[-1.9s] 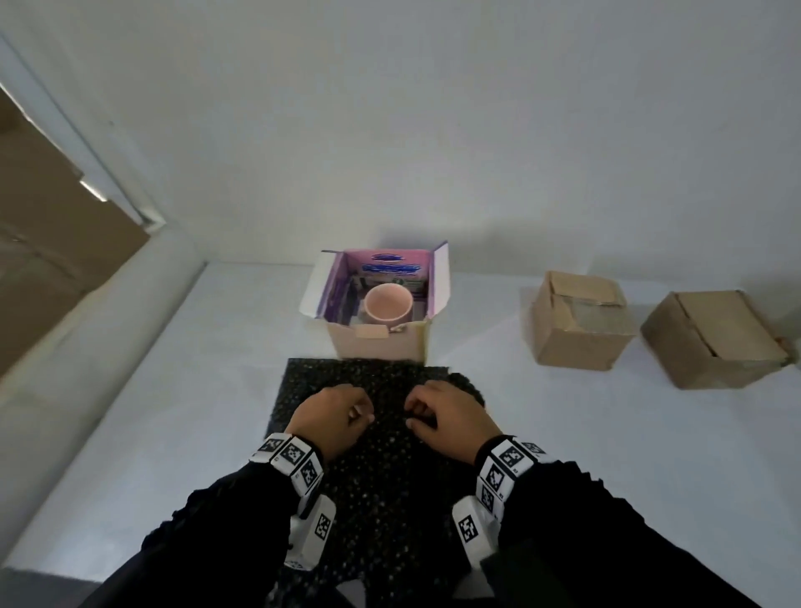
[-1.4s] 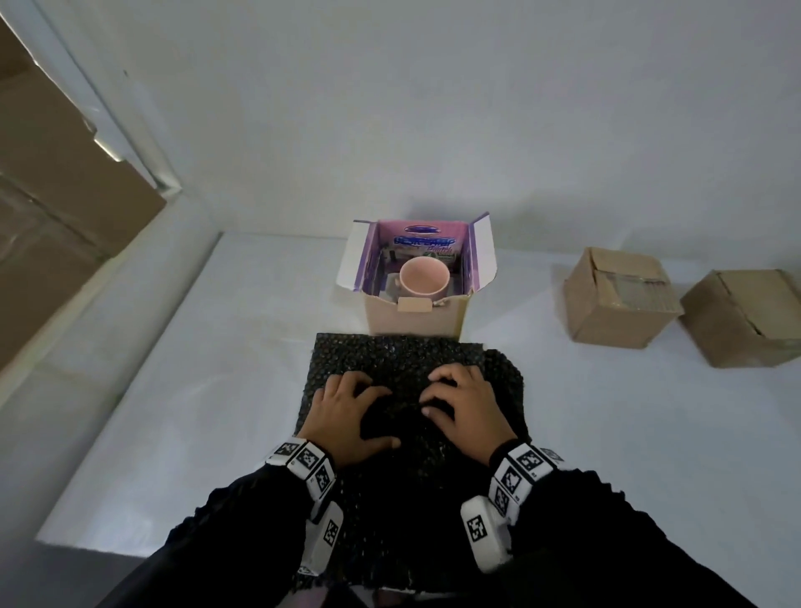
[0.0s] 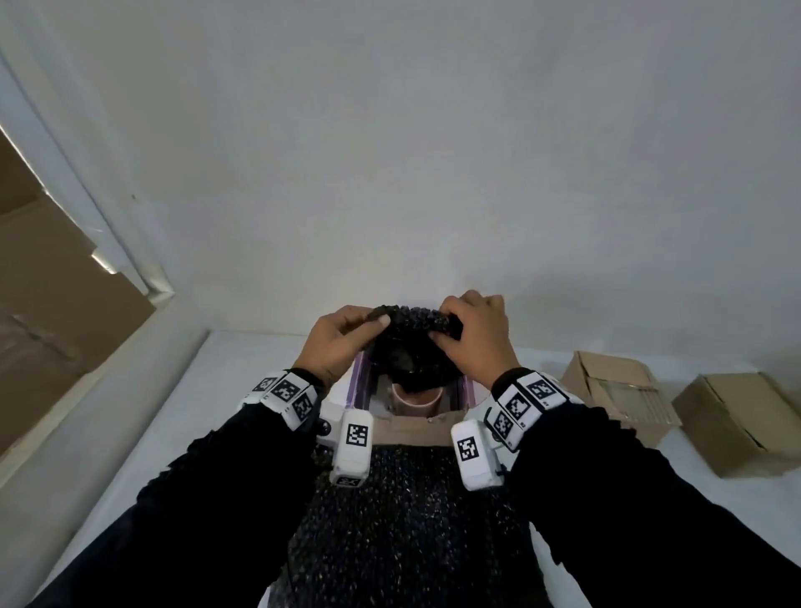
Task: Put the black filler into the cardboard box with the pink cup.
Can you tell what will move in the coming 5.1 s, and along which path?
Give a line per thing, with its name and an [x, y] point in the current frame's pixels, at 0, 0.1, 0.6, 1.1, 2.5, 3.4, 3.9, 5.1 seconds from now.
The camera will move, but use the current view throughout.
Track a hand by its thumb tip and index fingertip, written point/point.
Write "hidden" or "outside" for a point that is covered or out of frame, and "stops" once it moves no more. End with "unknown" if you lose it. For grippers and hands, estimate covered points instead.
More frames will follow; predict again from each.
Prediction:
black bubble wrap sheet: [413, 345] [410, 332] [396, 334] [394, 342] [379, 379] stops
black bubble wrap sheet: [407, 527] [407, 527] [407, 527] [407, 527] [407, 527] [408, 588] [401, 569] [418, 317]
left hand: [384, 322]/[382, 325] [386, 330]/[381, 321] [391, 365]/[389, 324] [386, 373]/[383, 334] [387, 411]/[391, 408] [365, 510]/[391, 490] [394, 483]/[405, 417] [383, 328]/[405, 313]
right hand: [430, 333]/[442, 320] [442, 323]/[441, 309] [415, 341]/[415, 341] [412, 351]/[406, 345] [410, 410]/[403, 398] [433, 521]/[430, 480] [444, 455]/[438, 428] [444, 322]/[428, 310]

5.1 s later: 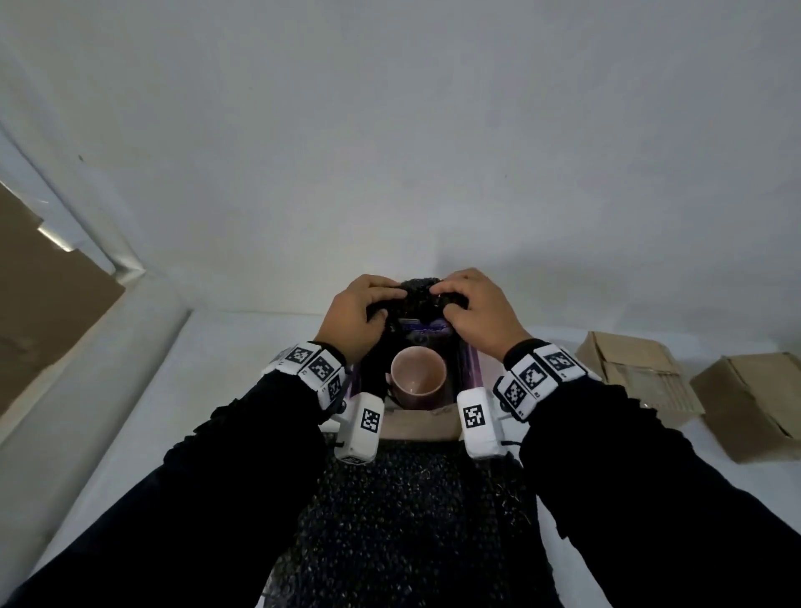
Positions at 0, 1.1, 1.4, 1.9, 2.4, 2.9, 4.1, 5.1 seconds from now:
black bubble wrap sheet: [419, 298] [406, 335] [411, 338] [417, 341] stops
black bubble wrap sheet: [400, 527] [400, 527] [400, 527] [400, 527] [400, 527] [406, 556] [442, 381] [428, 341]
left hand: [380, 312]/[405, 295] [404, 357]/[405, 347] [398, 351]/[403, 337] [393, 380]/[407, 366] [383, 520]/[397, 500] [403, 532]/[403, 491] [425, 432]/[429, 362] [393, 382]/[412, 380]
right hand: [449, 305]/[431, 291] [423, 335]/[419, 316] [425, 339]/[422, 333] [432, 368]/[419, 358] [426, 589]/[450, 524] [456, 502]/[427, 495] [467, 366]/[465, 339] [470, 305]/[437, 292]

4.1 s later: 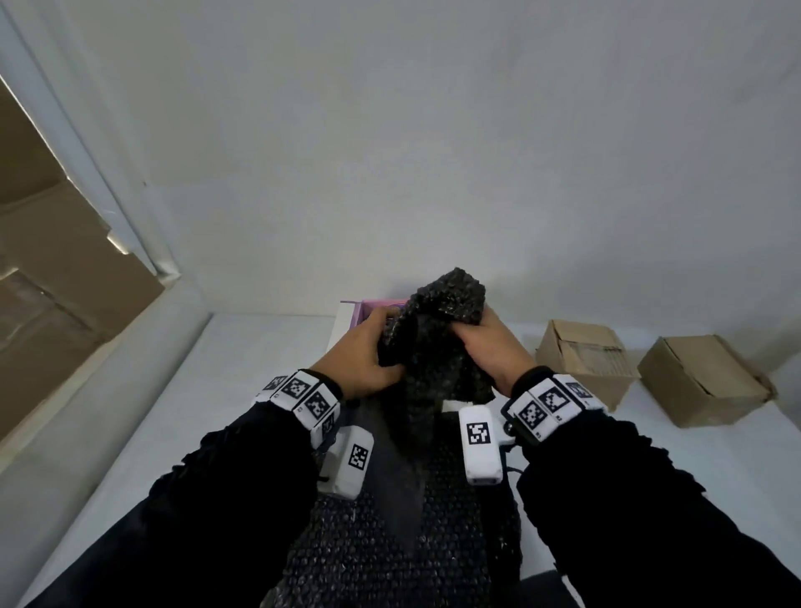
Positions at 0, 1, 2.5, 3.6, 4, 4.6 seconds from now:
black bubble wrap sheet: [428, 364] [416, 333] [369, 352] [385, 370] stops
left hand: [405, 366]/[409, 317] [384, 345]/[399, 346] [415, 369]/[410, 359] [368, 348]/[385, 330] [373, 361]/[385, 351] [380, 366]/[391, 355]
right hand: [436, 317]/[435, 300] [444, 288]/[418, 277] [435, 356]/[431, 319] [410, 374]/[412, 365] [412, 359]/[422, 373] [396, 369]/[386, 350]

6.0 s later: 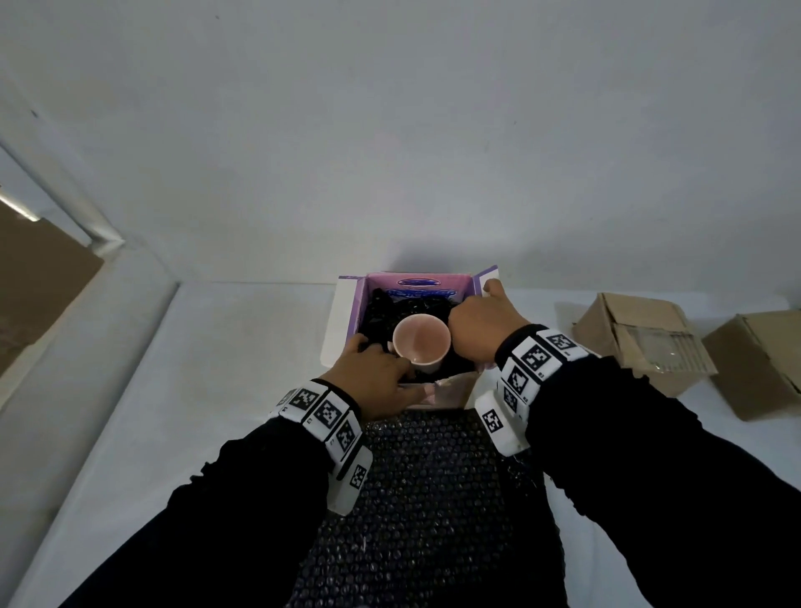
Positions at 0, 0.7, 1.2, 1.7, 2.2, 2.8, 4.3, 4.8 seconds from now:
black bubble wrap sheet: [444, 367] [426, 376] [461, 363] [461, 363] [461, 363] [461, 363] [461, 363] hidden
black bubble wrap sheet: [413, 504] [413, 504] [413, 504] [413, 504] [412, 535] [405, 440] [388, 312] [377, 338]
left hand: [430, 390]/[409, 379] [383, 357]/[382, 345] [399, 427]/[409, 404] [416, 553]/[419, 518] [420, 517]/[451, 426] [393, 414]/[402, 382] [351, 326]/[350, 331] [370, 361]/[375, 348]
right hand: [465, 326]/[465, 338] [450, 321]/[451, 337] [481, 382]/[470, 373] [475, 509]/[507, 486] [477, 473]/[464, 473] [462, 428]/[435, 414] [433, 267]/[399, 266] [390, 316]/[377, 316]

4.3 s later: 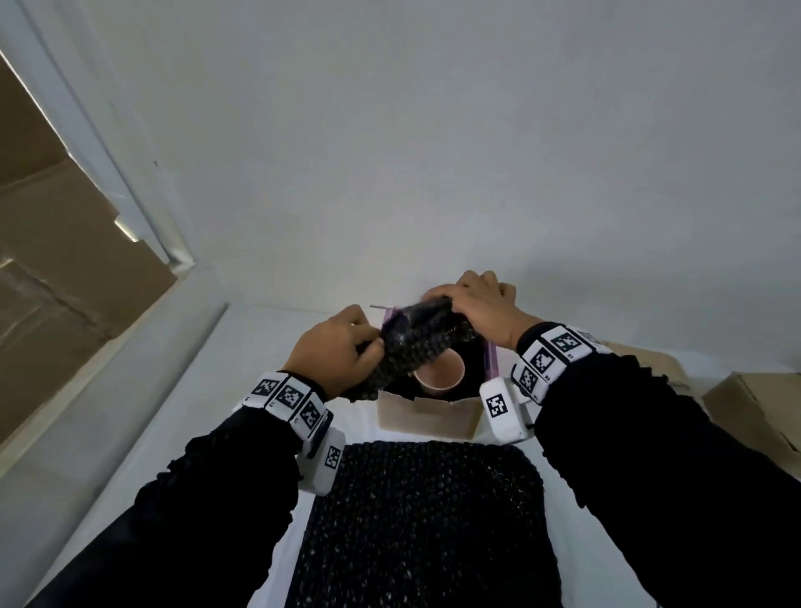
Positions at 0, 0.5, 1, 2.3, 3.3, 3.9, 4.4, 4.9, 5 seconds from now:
black bubble wrap sheet: [411, 338] [399, 365] [394, 374] [418, 387] [406, 370] [404, 362] [403, 349] stops
left hand: [383, 340]/[379, 348] [393, 378]/[397, 368] [389, 347]/[386, 342] [401, 374]/[396, 378] [402, 380]/[391, 390] [394, 369]/[404, 356] [420, 385]/[404, 382] [412, 414]/[400, 410] [416, 411]/[406, 402]
right hand: [453, 301]/[424, 298] [412, 343]/[401, 342] [430, 346]/[414, 334] [444, 387]/[438, 378] [442, 400]/[427, 409] [422, 353]/[408, 345] [451, 346]/[452, 358] [454, 363]/[464, 361] [458, 368]/[467, 365]

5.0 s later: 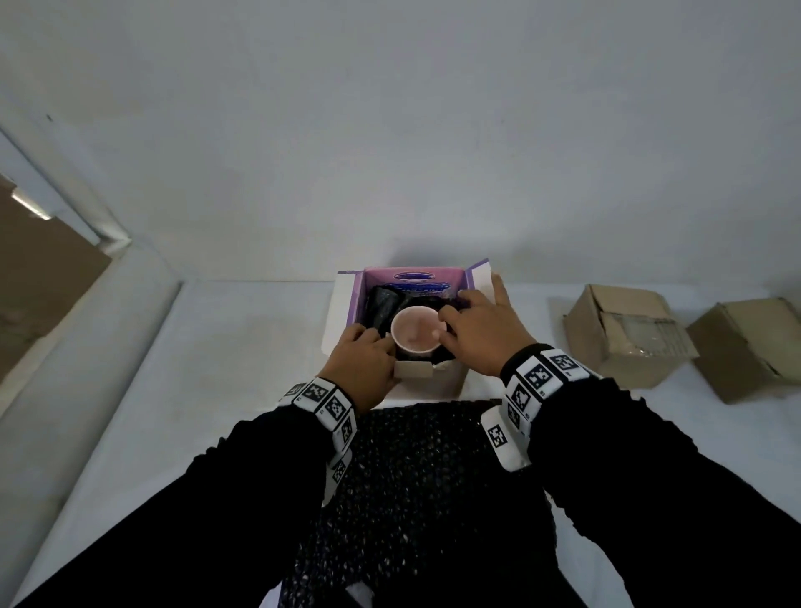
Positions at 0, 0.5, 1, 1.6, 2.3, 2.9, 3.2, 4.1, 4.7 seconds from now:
black bubble wrap sheet: [413, 495] [420, 512] [416, 523] [428, 420] [407, 219] [420, 294] [428, 296] [413, 296] [404, 319]
left hand: [398, 378]/[387, 370] [411, 425]/[409, 409] [423, 469]/[423, 401] [354, 364]/[326, 371] [359, 245]/[380, 209] [372, 351]/[381, 349] [401, 362]/[385, 369] [388, 303]/[387, 302] [370, 299]/[380, 259]
right hand: [439, 329]/[448, 324] [484, 437]/[490, 402] [468, 454]/[463, 424] [482, 313]/[500, 299] [473, 228]/[475, 200] [436, 353]/[438, 345] [402, 358]/[438, 376] [456, 292]/[440, 282] [437, 326]/[423, 294]

